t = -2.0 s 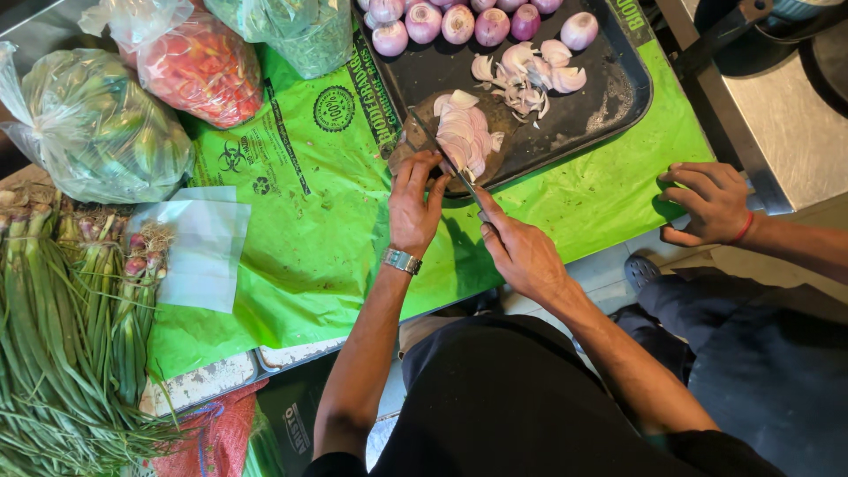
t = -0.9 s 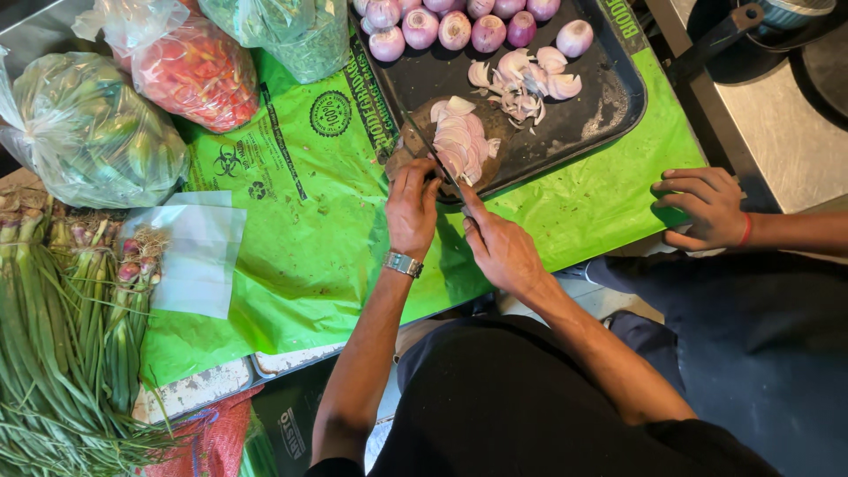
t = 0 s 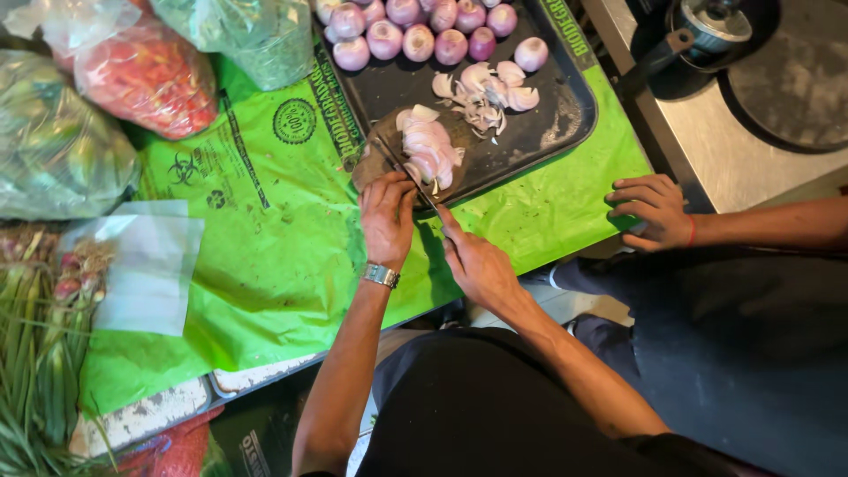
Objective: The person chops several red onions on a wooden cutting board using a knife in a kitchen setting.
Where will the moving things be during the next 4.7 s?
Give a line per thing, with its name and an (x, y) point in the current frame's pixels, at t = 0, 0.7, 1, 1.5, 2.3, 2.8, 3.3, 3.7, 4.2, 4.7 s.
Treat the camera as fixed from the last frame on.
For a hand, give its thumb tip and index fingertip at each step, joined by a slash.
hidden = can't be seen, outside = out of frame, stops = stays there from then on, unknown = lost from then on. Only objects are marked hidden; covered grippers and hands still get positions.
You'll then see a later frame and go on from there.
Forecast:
kitchen knife: (417, 184) (449, 193) (490, 137) (439, 204) (506, 205) (513, 207) (446, 171) (440, 163) (448, 173) (449, 175)
bunch of red onion slices: (429, 148) (441, 148) (489, 111) (504, 112) stops
peeled red onion: (531, 54) (531, 54) (531, 54) (531, 54) (564, 68) (459, 148) (433, 170) (434, 166) stops
left hand: (411, 193)/(411, 185) (383, 221)/(380, 210) (382, 235)/(379, 224) (386, 205)/(382, 190) (568, 97)/(580, 46) (463, 165)/(464, 117) (437, 186)/(425, 162) (437, 182)/(425, 160) (438, 182)/(427, 154) (441, 176)/(428, 152)
right hand: (445, 246)/(440, 203) (474, 235)/(467, 200) (515, 184)/(514, 151) (475, 252)/(469, 223) (519, 251)/(519, 221) (528, 253)/(528, 227) (467, 225)/(468, 191) (458, 213)/(461, 183) (464, 228)/(469, 198) (462, 221)/(479, 220)

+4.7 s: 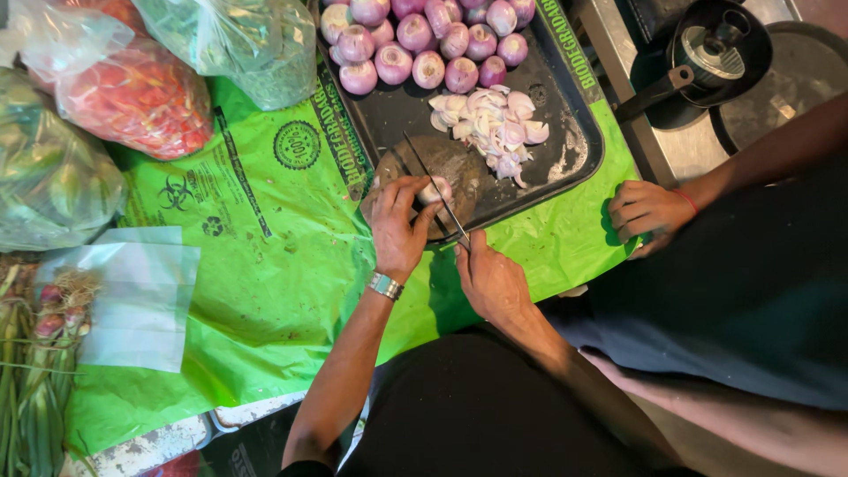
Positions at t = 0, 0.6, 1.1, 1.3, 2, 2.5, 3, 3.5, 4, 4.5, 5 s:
kitchen knife: (445, 203) (464, 250) (458, 208) (461, 210) (458, 220) (465, 223) (456, 214) (448, 206) (440, 205) stops
red onion half: hidden (443, 193) (500, 143) stops
left hand: (439, 205)/(426, 181) (429, 199)/(417, 173) (451, 219)/(429, 182) (439, 219)/(445, 194) (439, 216)/(440, 193) (438, 216)/(439, 193) (434, 215)/(432, 192) (434, 215)/(430, 190) (432, 217)/(427, 197) stops
right hand: (458, 249)/(474, 247) (479, 297)/(491, 294) (481, 257)/(492, 250) (485, 259)/(493, 238) (485, 284)/(480, 242) (490, 281)/(489, 238) (482, 276)/(482, 231) (473, 268)/(471, 224) (469, 269)/(466, 226) stops

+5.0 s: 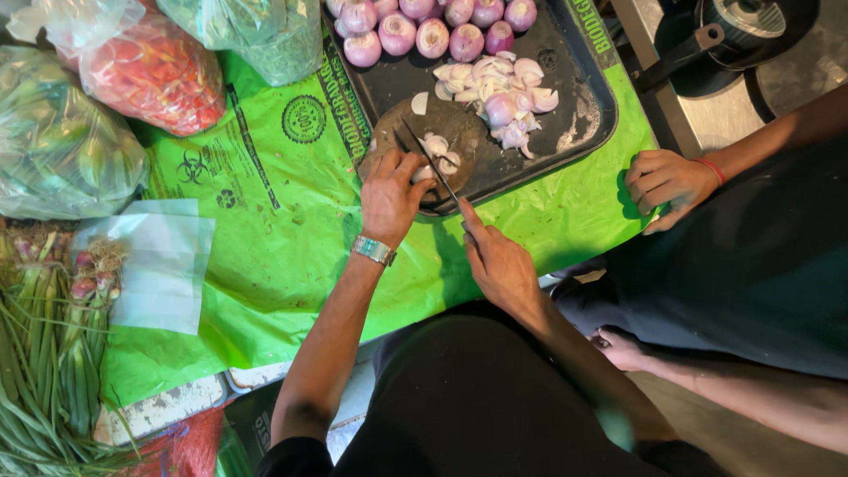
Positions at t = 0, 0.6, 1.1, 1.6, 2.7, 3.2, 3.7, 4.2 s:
kitchen knife: (440, 175) (437, 171) (439, 175) (446, 194) (446, 171) (458, 191) (449, 177) (442, 173)
right hand: (470, 243)/(467, 201) (469, 239)/(466, 197) (467, 242)/(466, 200) (468, 253)/(465, 210) (473, 234)/(470, 191) (482, 256)/(483, 211) (477, 244)/(474, 200) (471, 240)/(470, 198)

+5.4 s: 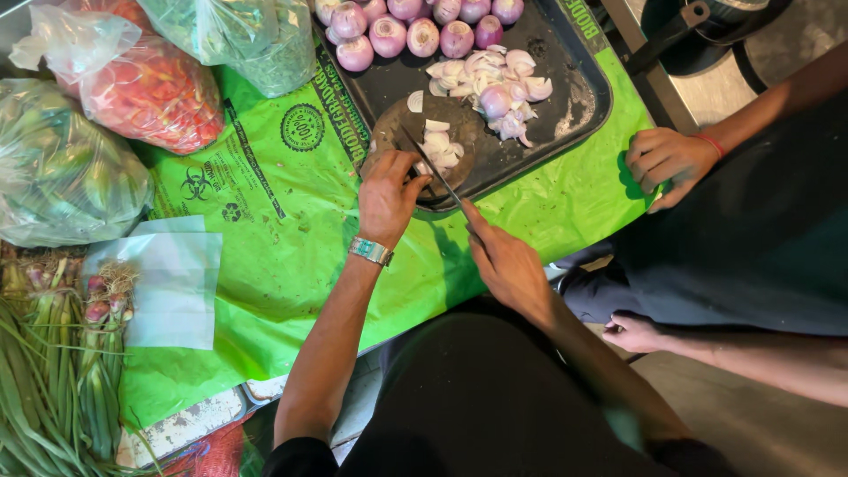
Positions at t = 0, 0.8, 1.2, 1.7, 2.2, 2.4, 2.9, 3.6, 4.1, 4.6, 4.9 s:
kitchen knife: (440, 180) (449, 197) (434, 171) (443, 183) (447, 190) (432, 172) (432, 167) (433, 169) (441, 176) (428, 170) (437, 184)
right hand: (473, 243)/(468, 199) (480, 262)/(477, 217) (467, 238)/(462, 194) (477, 248)/(473, 206) (479, 253)/(475, 210) (466, 237)/(460, 194) (462, 228)/(456, 183) (466, 233)/(459, 188) (474, 240)/(470, 199) (459, 232)/(453, 187) (461, 238)/(455, 197)

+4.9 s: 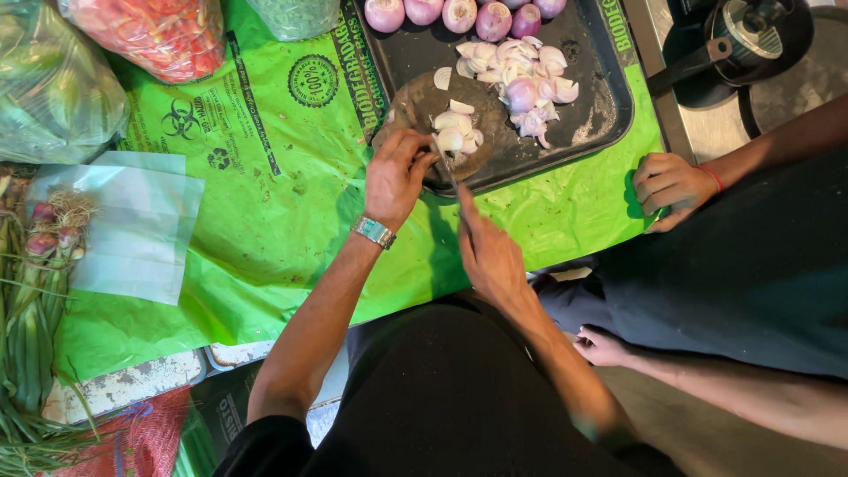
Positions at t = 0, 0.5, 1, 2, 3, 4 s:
kitchen knife: (448, 170) (456, 167) (500, 156) (537, 134) (437, 159) (433, 167)
peeled red onion: (439, 144) (446, 143) (500, 119) (500, 110) stops
red onion half: (522, 94) (522, 94) (522, 94) (408, 170) (413, 151) (415, 152)
left hand: (432, 155)/(427, 144) (420, 151)/(423, 137) (478, 123)/(479, 99) (412, 174)/(409, 149) (414, 165)/(421, 141) (416, 164)/(424, 139)
right hand: (463, 229)/(464, 186) (473, 229)/(476, 185) (508, 217)/(516, 172) (542, 210)/(556, 171) (461, 228)/(466, 187) (458, 240)/(459, 194)

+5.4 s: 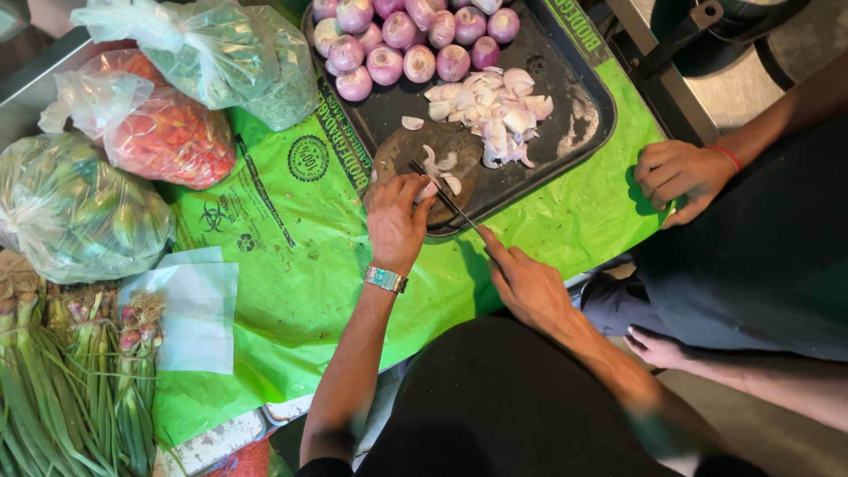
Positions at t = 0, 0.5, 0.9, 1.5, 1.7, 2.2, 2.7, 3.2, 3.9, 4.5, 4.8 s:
kitchen knife: (453, 205) (451, 207) (441, 194) (444, 193) (436, 190) (432, 195) (432, 198) (455, 195) (441, 192) (448, 203) (443, 195)
red onion half: (424, 191) (422, 191) (421, 188) (421, 186) (419, 187) (417, 192) (415, 192) (414, 207) (432, 197) stops
left hand: (430, 197)/(426, 178) (428, 198)/(423, 180) (427, 196)/(420, 180) (423, 197)/(419, 178) (422, 196)/(419, 179) (421, 202)/(417, 187) (418, 204)/(414, 189) (419, 218)/(414, 191) (436, 205)/(430, 186) stops
right hand: (493, 269)/(483, 226) (489, 269)/(480, 226) (481, 258)/(471, 211) (487, 258)/(477, 214) (475, 247)/(465, 206) (471, 254)/(460, 212) (469, 256)/(459, 214) (493, 248)/(484, 207) (477, 245)/(467, 204) (487, 262)/(478, 219) (486, 254)/(474, 213)

